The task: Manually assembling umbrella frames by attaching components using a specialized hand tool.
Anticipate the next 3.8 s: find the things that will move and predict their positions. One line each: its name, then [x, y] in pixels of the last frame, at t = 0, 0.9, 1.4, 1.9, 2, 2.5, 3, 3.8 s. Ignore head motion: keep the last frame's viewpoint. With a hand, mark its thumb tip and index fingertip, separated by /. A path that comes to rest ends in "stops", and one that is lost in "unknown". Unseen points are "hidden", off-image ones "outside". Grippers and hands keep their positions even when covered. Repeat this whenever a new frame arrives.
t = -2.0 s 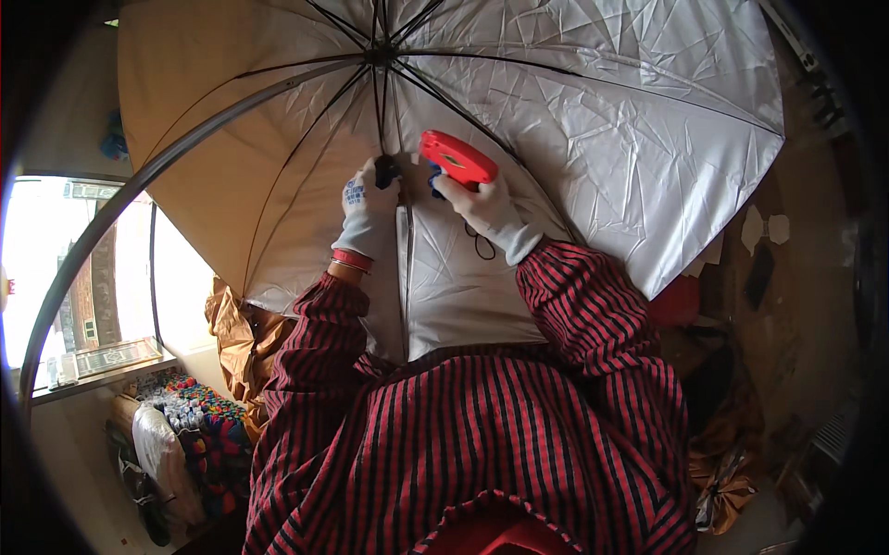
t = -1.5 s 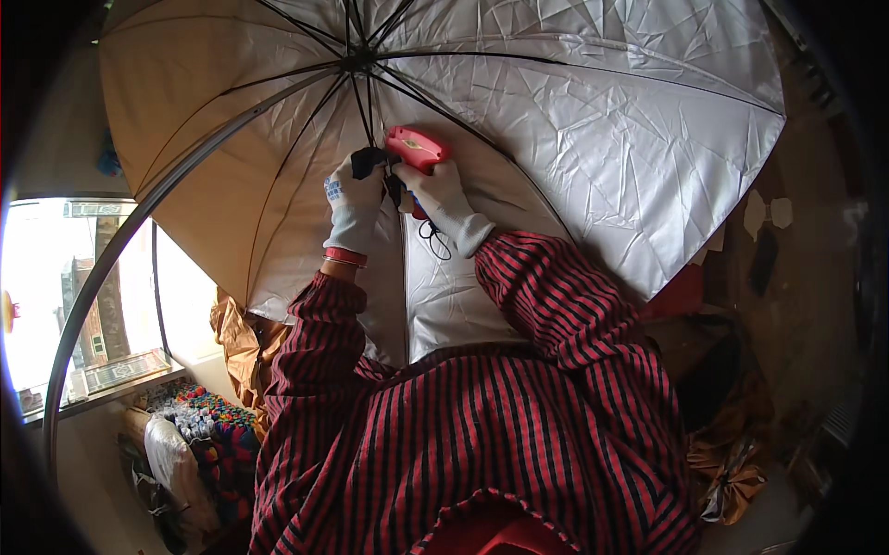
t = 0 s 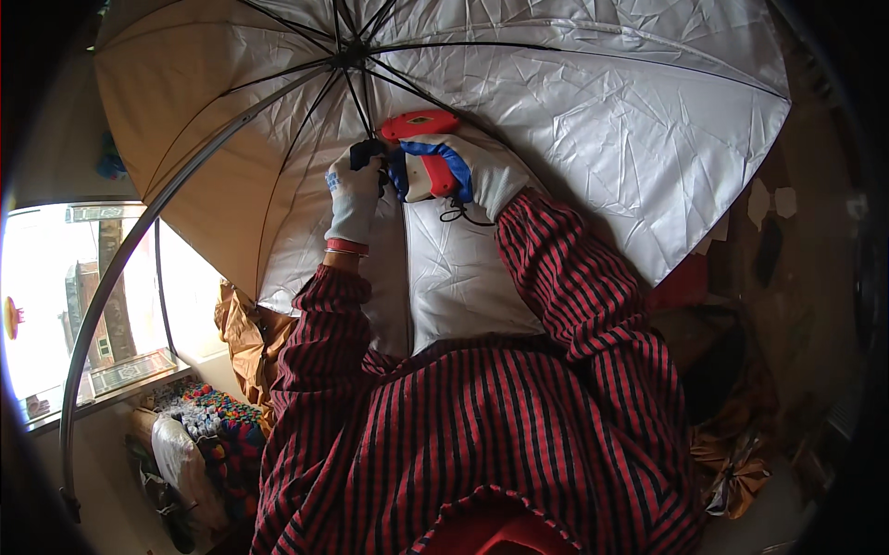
open umbrella with silver lining: [351, 55] [354, 56] [359, 53] [352, 54] [347, 57] [343, 55] [344, 56] [372, 63]
red tagging gun with dark label: [421, 129] [412, 128] [454, 169] [794, 190] [784, 206] hidden hidden hidden
left hand: [379, 156]/[382, 150] [377, 154]/[379, 145] [384, 163]/[382, 154] [406, 191]/[397, 178] [402, 190]/[392, 174] [393, 193]/[386, 179] [394, 196]/[386, 182] [411, 189]/[409, 184]
right hand: [411, 141]/[397, 154] [393, 139]/[384, 152] [450, 177]/[432, 193] [796, 178]/[789, 168] [769, 199]/[760, 183] [642, 284]/[655, 289] [656, 284]/[680, 285] [652, 243]/[663, 235]

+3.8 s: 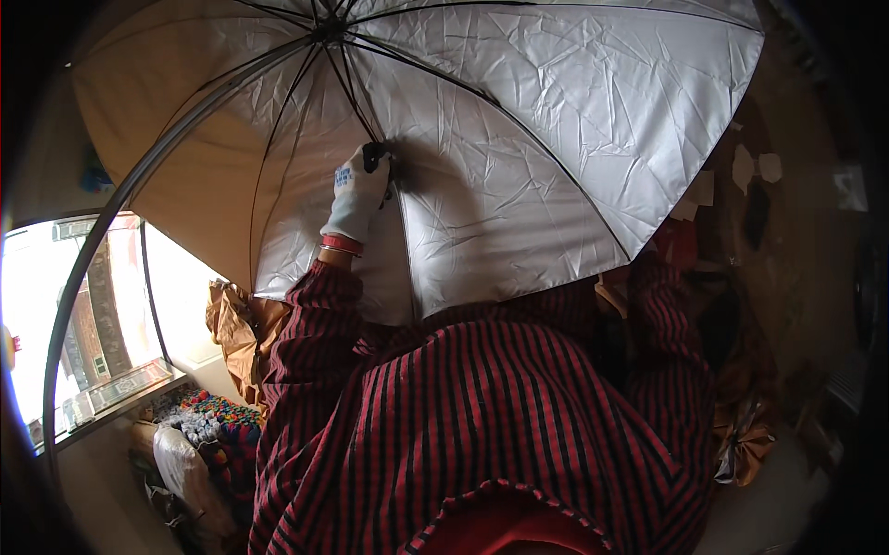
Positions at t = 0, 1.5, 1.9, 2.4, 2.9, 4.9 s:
open umbrella with silver lining: [329, 31] [328, 32] [327, 31] [326, 32] [306, 36] [321, 30]
red tagging gun with white label: hidden [417, 173] [424, 165] [424, 158] [413, 133] [419, 157]
left hand: [379, 157]/[377, 153] [371, 130]/[375, 129] [371, 127]/[379, 129] [366, 129]/[379, 128] [296, 119]/[297, 126] [360, 124]/[369, 130]
right hand: [640, 198]/[651, 189] [403, 192]/[406, 190] [416, 180]/[412, 182] [410, 171]/[403, 183] [397, 159]/[393, 155] [413, 184]/[397, 196]

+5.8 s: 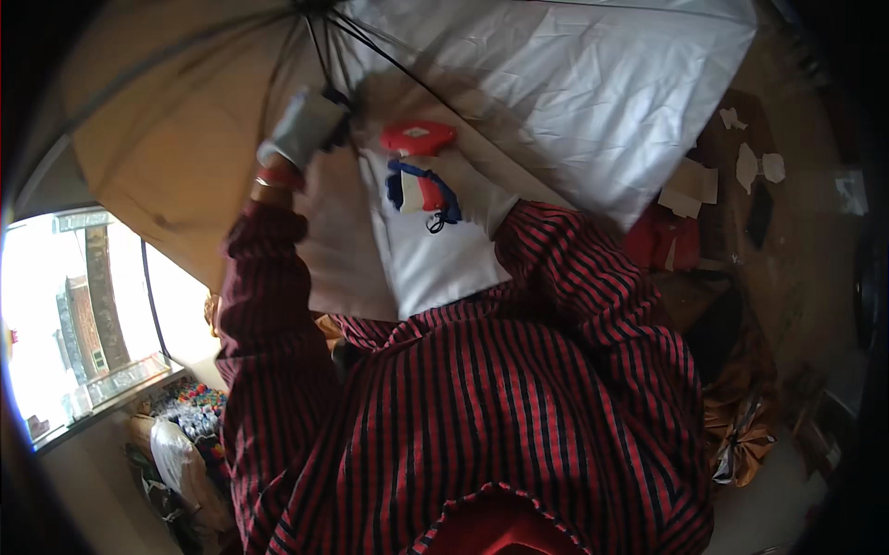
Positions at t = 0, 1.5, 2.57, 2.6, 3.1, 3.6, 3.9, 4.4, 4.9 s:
open umbrella with silver lining: [314, 8] [315, 11] [320, 7] [318, 11] [291, 21] [308, 23] [315, 12] stops
red tagging gun with white label: [418, 139] [409, 146] [418, 137] [416, 138] [407, 112] [410, 125] [414, 142] [416, 148] [408, 143]
left hand: [346, 106]/[347, 113] [364, 106]/[366, 109] [364, 106]/[377, 109] [368, 106]/[380, 109] [265, 103]/[261, 109] [350, 110]/[344, 114] [368, 114]/[366, 127] [364, 114]/[371, 116] [360, 113]/[365, 117]
right hand: [404, 159]/[396, 161] [396, 166]/[401, 171] [405, 154]/[396, 163] [404, 153]/[397, 162] [385, 135]/[376, 137] [397, 152]/[404, 145] [399, 162]/[401, 164] [403, 160]/[396, 168] [395, 159]/[391, 166]

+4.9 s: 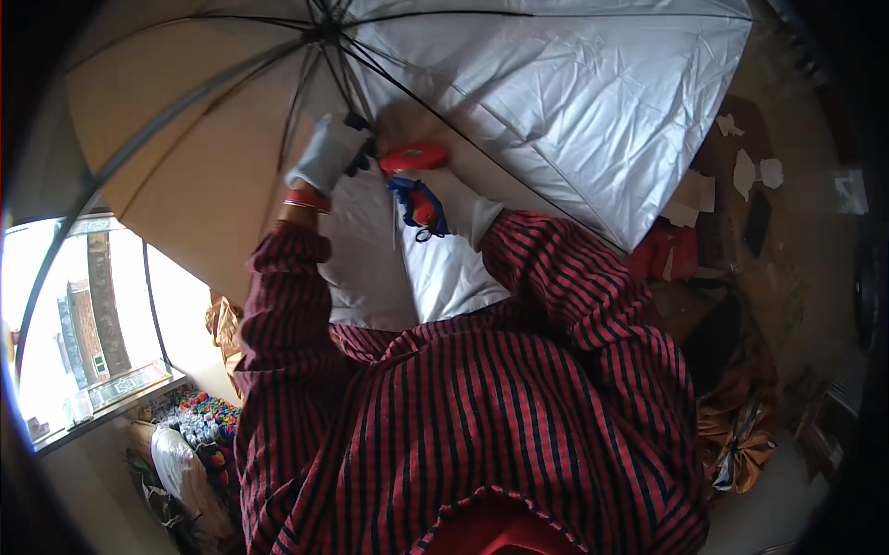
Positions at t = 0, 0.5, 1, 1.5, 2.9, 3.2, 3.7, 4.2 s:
open umbrella with silver lining: [326, 33] [327, 14] [320, 18] stops
red tagging gun with white label: [414, 160] [425, 142] [336, 139] [301, 160] [339, 179] [397, 183] [374, 181] [373, 181]
clear plastic fastener strip: hidden hidden hidden hidden [739, 146] [642, 84] [449, 121] [467, 120]
left hand: [368, 129]/[373, 134] [303, 105]/[275, 89] [366, 150]/[371, 132] [314, 160]/[331, 145] [360, 202]/[360, 168] [411, 225]/[417, 174] [369, 206]/[426, 165] [372, 204]/[425, 169]
right hand: [401, 175]/[397, 182] [414, 166]/[415, 156] [386, 191]/[391, 148] [704, 170]/[695, 175] [745, 155]/[744, 146] [655, 93]/[633, 79] [465, 143]/[454, 112] [453, 159]/[439, 134]

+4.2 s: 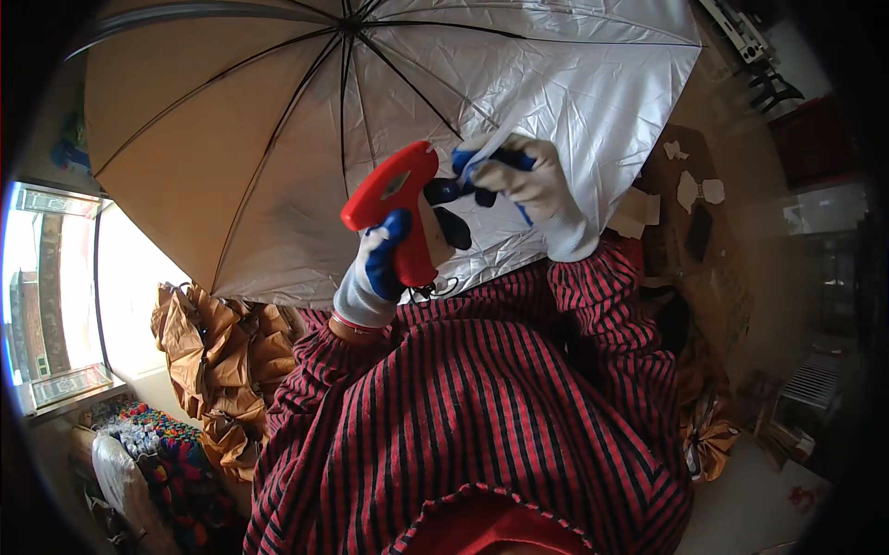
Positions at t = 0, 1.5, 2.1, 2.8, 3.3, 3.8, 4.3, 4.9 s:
open umbrella with silver lining: [350, 25] [350, 25] [350, 25] [342, 15] [331, 14] [331, 17] [336, 16] [340, 13]
red tagging gun with white label: [393, 191] [453, 218] [409, 159] [410, 149] [396, 160] [393, 166] [401, 161] [401, 159]
clear plastic fastener strip: [493, 142] [491, 125] [378, 81] [394, 112] [408, 118] [400, 118] hidden hidden
left hand: [399, 215]/[441, 185] [475, 249]/[459, 196] [439, 190]/[413, 153] [345, 112]/[331, 118] [355, 114]/[351, 125] [354, 116]/[353, 128] [353, 115]/[357, 120] [352, 116]/[357, 121]
right hand: [477, 177]/[462, 151] [468, 170]/[463, 148] [454, 207]/[441, 156] [389, 167]/[391, 171] [376, 177]/[378, 179] [379, 187]/[380, 191] [383, 181]/[381, 180] [385, 172]/[378, 176]

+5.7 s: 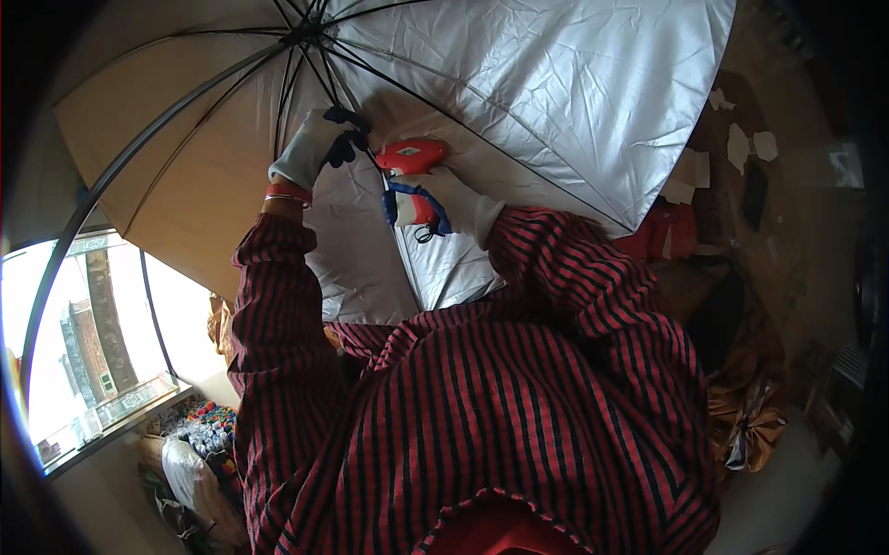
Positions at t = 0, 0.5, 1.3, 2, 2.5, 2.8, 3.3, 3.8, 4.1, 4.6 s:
open umbrella with silver lining: [306, 33] [285, 35] [325, 36] [312, 34] [321, 34] [318, 35] [307, 22] [314, 41] [320, 43] [314, 38]
red tagging gun with white label: [411, 158] [384, 150] [415, 154] [405, 172] [409, 164] [409, 161] [402, 149] [416, 137] [414, 142] [397, 172]
left hand: [358, 128]/[364, 127] [280, 109]/[280, 118] [363, 124]/[363, 133] [352, 126]/[356, 134] [352, 132]/[365, 132] [349, 128]/[363, 131] [325, 117]/[336, 121] [341, 135]/[309, 134] [353, 123]/[347, 129] [354, 128]/[354, 137]
right hand: [395, 177]/[391, 178] [372, 177]/[372, 176] [396, 173]/[402, 182] [387, 189]/[384, 191] [391, 180]/[388, 187] [396, 168]/[389, 180] [391, 168]/[381, 175] [400, 161]/[398, 157] [396, 164]/[401, 167] [378, 189]/[384, 195]

